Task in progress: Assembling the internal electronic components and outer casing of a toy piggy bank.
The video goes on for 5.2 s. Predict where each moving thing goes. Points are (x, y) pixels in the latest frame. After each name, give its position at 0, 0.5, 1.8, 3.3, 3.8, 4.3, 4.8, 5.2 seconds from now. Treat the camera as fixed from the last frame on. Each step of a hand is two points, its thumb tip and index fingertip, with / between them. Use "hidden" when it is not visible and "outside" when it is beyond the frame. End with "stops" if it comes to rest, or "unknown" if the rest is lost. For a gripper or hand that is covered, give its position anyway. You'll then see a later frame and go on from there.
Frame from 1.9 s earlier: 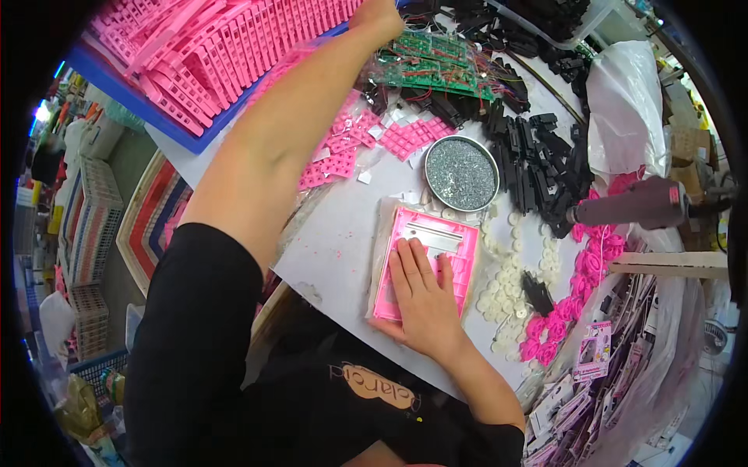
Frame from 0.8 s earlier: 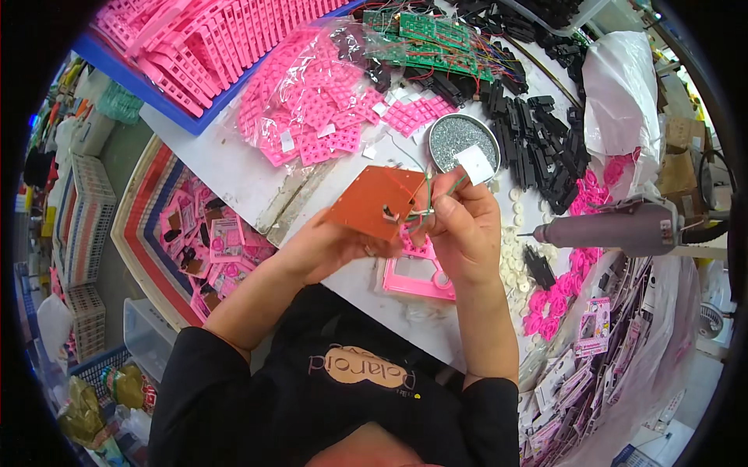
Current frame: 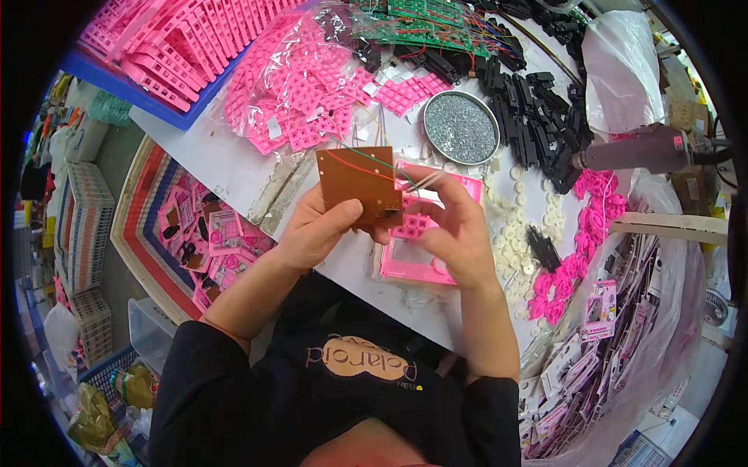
brown circuit board with wires: (359, 187) (357, 186) (423, 219) stops
gray electric screwdriver: (637, 152) (637, 152) (637, 152) (618, 178) (582, 166) (574, 273) (566, 279) (559, 283)
left hand: (351, 203)/(380, 180) (347, 199)/(372, 188) (364, 317)/(373, 274) (471, 131)/(467, 126) (468, 103)/(464, 97) (421, 251)/(423, 242) (417, 250)/(425, 243) (416, 252)/(419, 248)
right hand: (413, 197)/(409, 181) (515, 245)/(504, 248) (424, 213)/(416, 188) (595, 161)/(581, 138) (537, 146)/(533, 126) (550, 298)/(552, 246) (532, 305)/(543, 254) (518, 310)/(531, 258)

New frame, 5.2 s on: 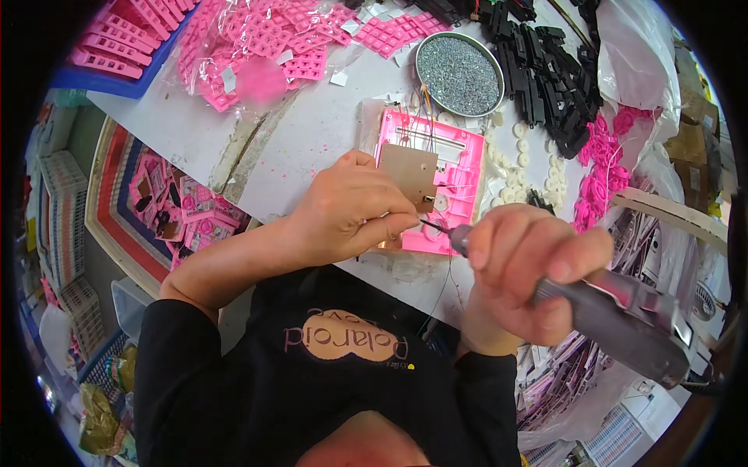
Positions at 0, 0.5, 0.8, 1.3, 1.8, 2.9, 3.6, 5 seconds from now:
gray electric screwdriver: (594, 306) (599, 308) (590, 290) (566, 203) (592, 246) (544, 170) (559, 206) (562, 215)
left hand: (405, 222)/(409, 218) (404, 241)/(402, 228) (399, 244)/(398, 234) (400, 212)/(391, 202) (402, 205)/(402, 197) (339, 164)/(316, 170) (403, 201)/(396, 199) (379, 260)/(393, 233)
right hand: (539, 330)/(565, 270) (552, 341)/(573, 283) (518, 316)/(531, 249) (491, 163)/(499, 148) (561, 262)/(545, 198) (432, 138)/(448, 121) (545, 229)/(530, 179) (457, 218)/(462, 167)

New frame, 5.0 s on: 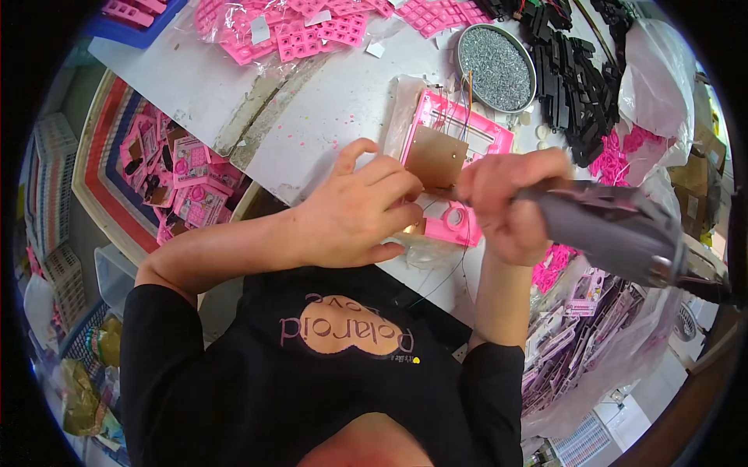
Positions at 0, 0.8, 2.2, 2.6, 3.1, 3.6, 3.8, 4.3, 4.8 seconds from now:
gray electric screwdriver: (588, 223) (689, 166) stops
small shiny square plate: (414, 226) (414, 226) (418, 212) (429, 206) (426, 200) (421, 206) stops
left hand: (394, 244)/(415, 218) (385, 198)/(394, 181) (372, 235)/(378, 200) (404, 213)/(398, 207) (409, 206)/(404, 202) (409, 212)/(405, 208) (404, 211)/(403, 204) stops
right hand: (512, 216)/(517, 164) (438, 226)/(440, 205) (429, 217)/(436, 199) (438, 208)/(441, 189) (427, 208)/(424, 190) (425, 208)/(425, 207) (423, 206)/(424, 205) (427, 207)/(428, 209) (425, 208)/(428, 210)

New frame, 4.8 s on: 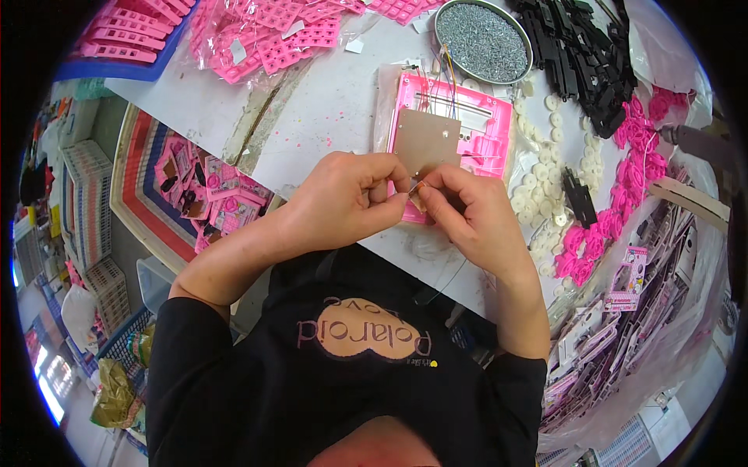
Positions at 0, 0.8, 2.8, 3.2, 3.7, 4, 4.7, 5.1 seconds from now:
small shiny square plate: (416, 193) (420, 193) (352, 122) stops
left hand: (397, 202)/(396, 193) (408, 201)/(408, 191) (344, 198)/(339, 187) (364, 139)/(372, 161) (390, 150)/(404, 156) (405, 188)/(412, 183) (467, 219)/(468, 212) (445, 234)/(468, 211)
right hand: (422, 194)/(428, 197) (425, 201)/(426, 186) (427, 215)/(406, 178) (431, 224)/(406, 192) (440, 222)/(411, 191) (447, 214)/(428, 180) (447, 254)/(454, 244) (477, 239)/(484, 240)

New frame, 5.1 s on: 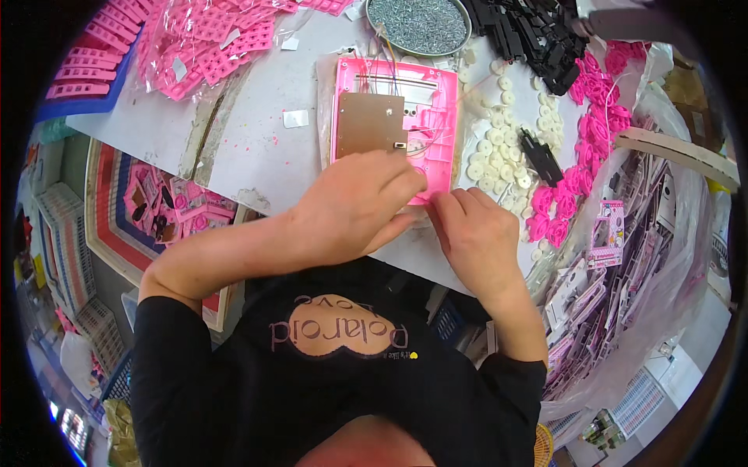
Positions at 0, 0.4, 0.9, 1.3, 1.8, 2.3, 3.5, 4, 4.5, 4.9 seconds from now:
left hand: (402, 212)/(421, 184) (393, 210)/(396, 199) (385, 217)/(422, 207) (390, 222)/(424, 204) (374, 220)/(399, 201) (370, 83)/(369, 72) (403, 5)/(390, 42) (364, 54)/(366, 45) (393, 82)/(398, 74) (394, 101)/(395, 98)
right hand: (437, 213)/(444, 213) (438, 209)/(441, 204) (436, 222)/(436, 196) (449, 232)/(435, 198) (400, 79)/(420, 84) (430, 93)/(434, 89) (381, 47)/(392, 53) (393, 54)/(396, 51) (418, 132)/(422, 133) (418, 136)/(424, 134)

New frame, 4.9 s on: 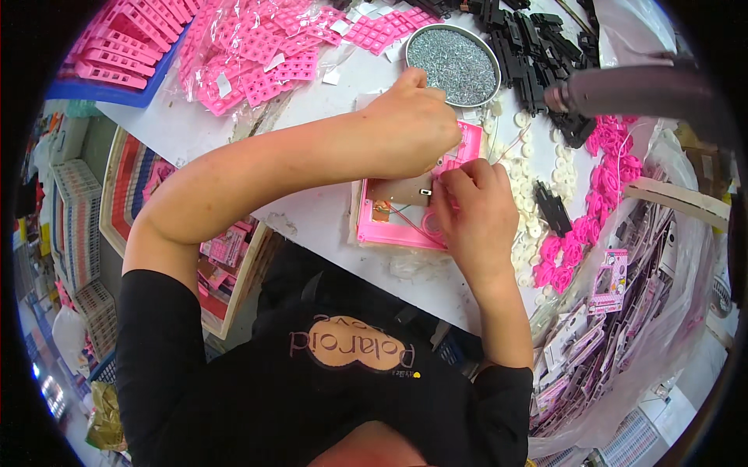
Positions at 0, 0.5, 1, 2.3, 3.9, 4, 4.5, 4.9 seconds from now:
black plastic slot piece: (552, 210) (552, 210) (552, 210) (552, 210) (563, 204) (547, 207) (417, 170) (417, 169)
left hand: (424, 146)/(425, 144) (433, 154)/(433, 151) (434, 143)/(435, 142) (445, 142)/(447, 133) (404, 142)/(407, 126) (404, 142)/(405, 128) (407, 146)/(403, 136) (396, 156)/(398, 146)
right hand: (444, 184)/(450, 183) (456, 174)/(458, 167) (448, 161)/(452, 155) (444, 182)/(439, 152) (550, 236)/(569, 200) (537, 235)/(555, 194) (425, 158)/(431, 140) (440, 185)/(444, 146)

